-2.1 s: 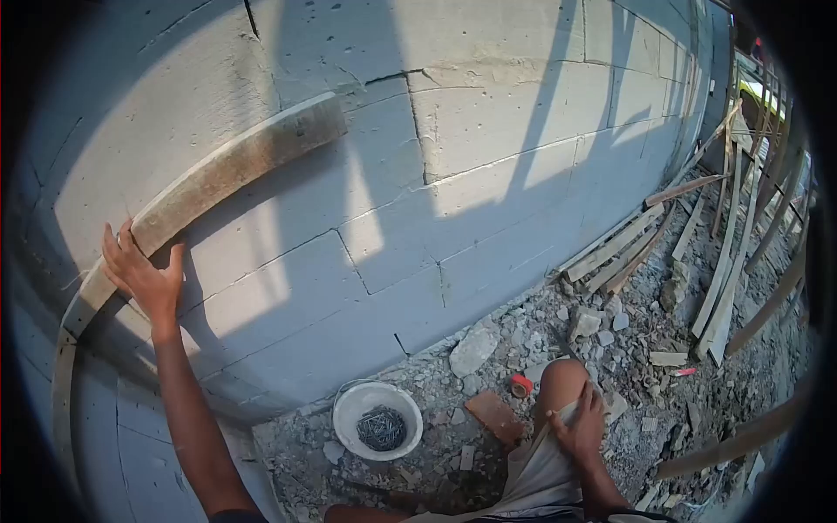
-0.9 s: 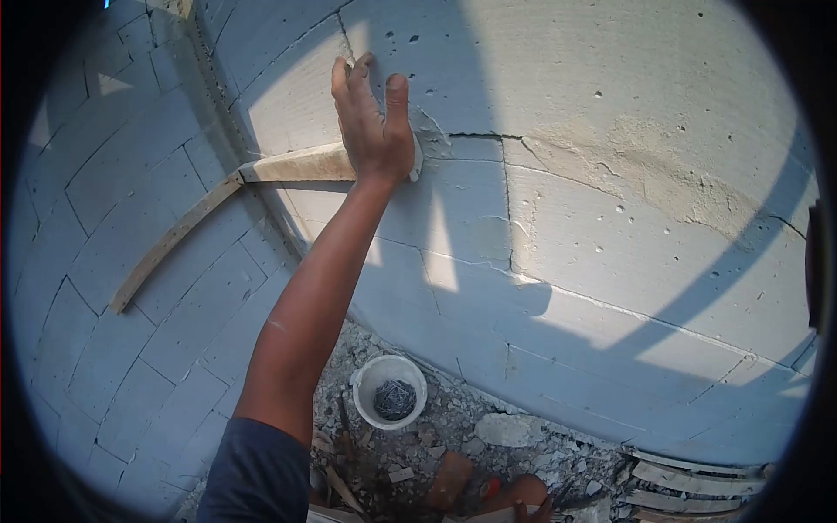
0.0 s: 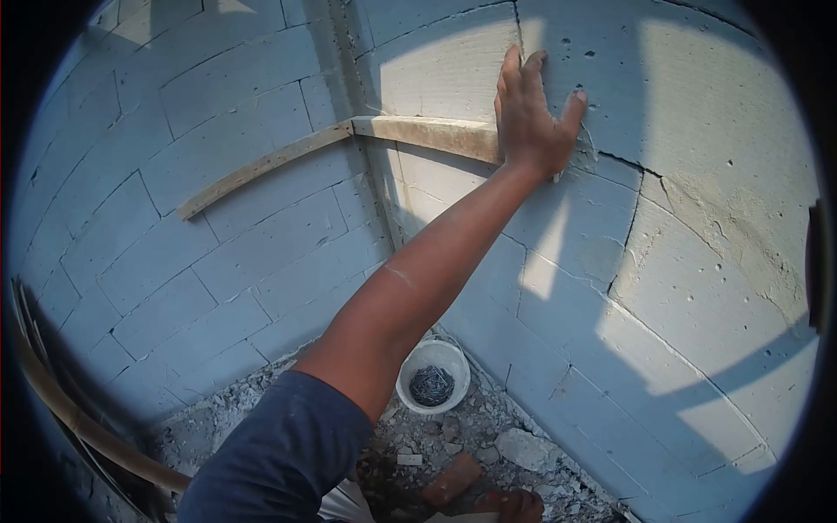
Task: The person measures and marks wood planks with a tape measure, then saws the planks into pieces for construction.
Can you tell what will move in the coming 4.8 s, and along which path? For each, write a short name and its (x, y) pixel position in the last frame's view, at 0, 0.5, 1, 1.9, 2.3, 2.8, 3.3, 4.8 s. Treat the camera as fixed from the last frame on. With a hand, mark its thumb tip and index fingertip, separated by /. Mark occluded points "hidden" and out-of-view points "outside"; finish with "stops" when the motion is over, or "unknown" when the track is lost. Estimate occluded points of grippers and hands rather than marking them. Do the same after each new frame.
left hand: (579, 99)/(535, 55) (570, 92)/(544, 57) (576, 101)/(528, 52) (518, 68)/(519, 50) (549, 88)/(532, 57) (560, 91)/(518, 51) (573, 100)/(532, 57) (602, 140)/(547, 69)
right hand: (504, 501)/(514, 493) (513, 516)/(535, 513) (513, 509)/(530, 506) outside/(537, 521) (524, 521)/(536, 519) (524, 522)/(538, 520) (520, 520)/(536, 519) (515, 511)/(527, 510)

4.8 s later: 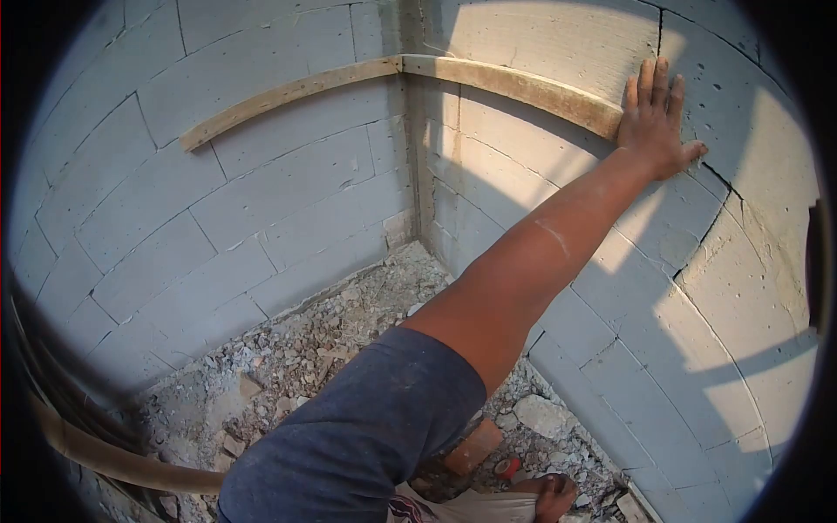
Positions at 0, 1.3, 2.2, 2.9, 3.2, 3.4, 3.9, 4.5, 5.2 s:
red tape measure: (507, 467) (507, 467) (507, 467) (507, 467) (507, 467) (507, 467) (509, 465) (430, 490) (497, 423)
right hand: (551, 478)/(558, 477) (552, 480)/(556, 480) (554, 480)/(557, 481) (554, 498)/(567, 494) (557, 512)/(571, 507) outside/(569, 519) (560, 522)/(572, 520) (460, 484)/(459, 478) (644, 427)/(641, 423)

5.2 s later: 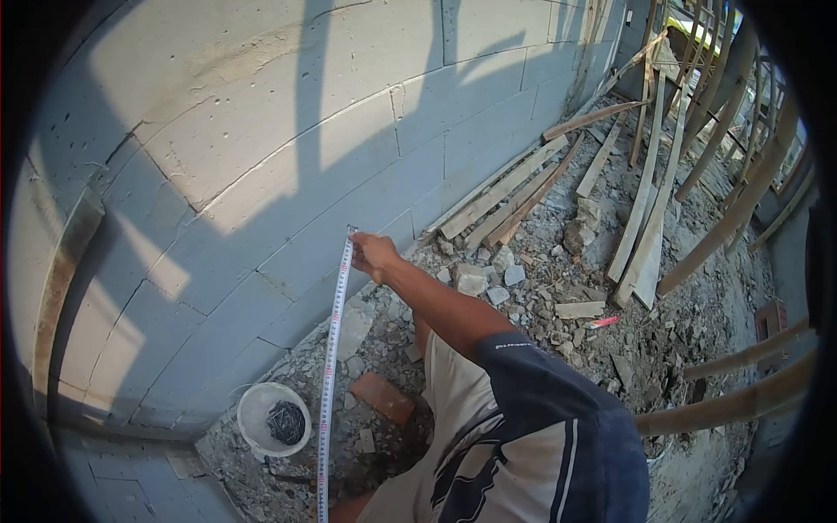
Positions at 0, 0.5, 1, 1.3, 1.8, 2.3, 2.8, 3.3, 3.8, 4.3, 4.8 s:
red tape measure: (327, 405) outside hidden hidden hidden hidden hidden hidden hidden hidden hidden

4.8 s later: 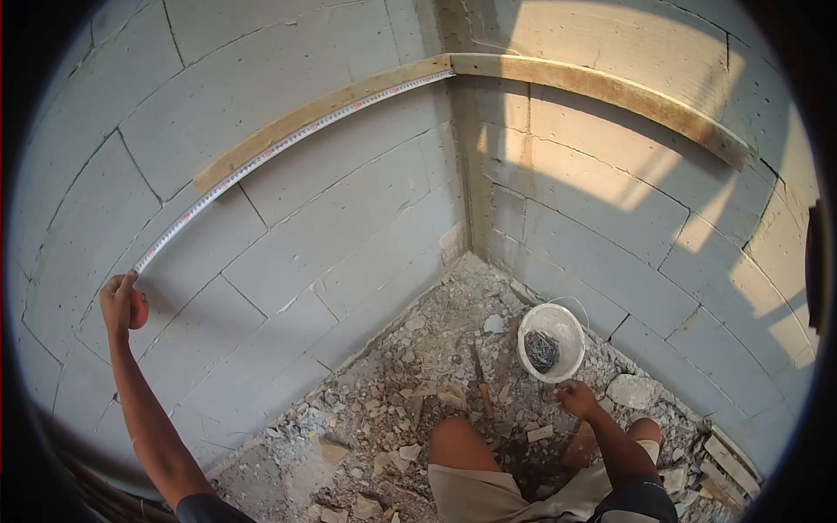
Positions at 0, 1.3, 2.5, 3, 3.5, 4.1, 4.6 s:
red tape measure: (136, 309) (424, 340) hidden hidden hidden hidden hidden
hand saw: hidden (675, 451) (675, 451) (665, 484) (661, 489) (654, 495) (654, 495)
left hand: (128, 273)/(131, 283) (387, 454)/(394, 461) (466, 416)/(465, 421) (489, 404)/(475, 397) (531, 422)/(519, 405) (606, 408)/(617, 393) unknown
right hand: (554, 392)/(557, 393) (640, 409)/(640, 407) (633, 521)/(637, 521) (653, 517)/(663, 514) (646, 522)/outside outside (694, 517)/(691, 520)

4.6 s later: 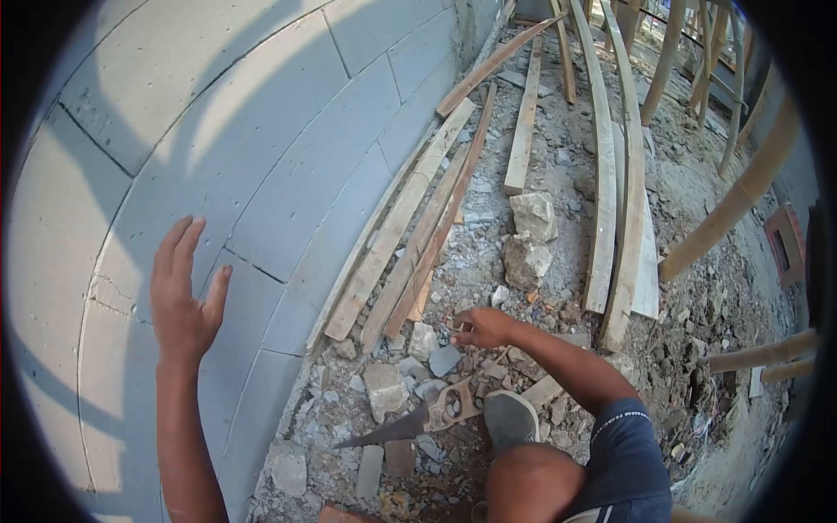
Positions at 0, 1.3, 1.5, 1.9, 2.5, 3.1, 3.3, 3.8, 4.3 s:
reddish wood plank with nails: (490, 63) (482, 61) (479, 57) (508, 159) (431, 370) (403, 436) (394, 465) (388, 488) (389, 487)
hand saw: (412, 424) (412, 424) (412, 424) (412, 424) (438, 413) (372, 431) stops
left hand: (213, 271)/(199, 225) (255, 100)/(242, 42) (257, 92)/(251, 39) (345, 163)/(332, 131) (362, 473)/(357, 461) outside outside outside outside
right hand: (452, 344)/(461, 330) (445, 107)/(444, 93) (444, 107)/(450, 82) (429, 270)/(466, 232) (466, 418)/(464, 390) (408, 378)/(407, 368) (388, 426)/(392, 409) (424, 484)/(445, 475) (382, 509)/(364, 496)

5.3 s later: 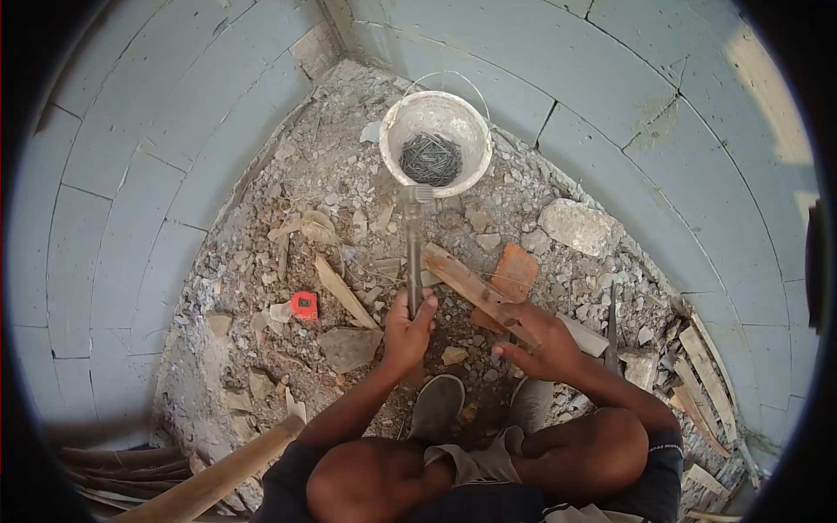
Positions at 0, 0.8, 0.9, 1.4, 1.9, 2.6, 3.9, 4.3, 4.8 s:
claw hammer: (415, 261) (533, 289) (515, 290) (458, 211) (469, 232) (533, 290) (594, 319) (591, 302) (553, 272)
left hand: (430, 298)/(424, 290) (425, 272)/(419, 275) (425, 263)/(418, 268) (431, 257)/(420, 259) (433, 260)/(427, 266) (435, 264)/(429, 271) (482, 240)/(475, 207) (494, 301)/(490, 282) (496, 288)/(485, 271)
right hand: (501, 345)/(507, 307) (544, 303)/(544, 280) (525, 300)/(524, 279) (468, 255)/(465, 244) (472, 261)/(471, 250) (517, 296)/(511, 281) (597, 358)/(592, 352) (596, 334)/(585, 338) (562, 322)/(559, 320)

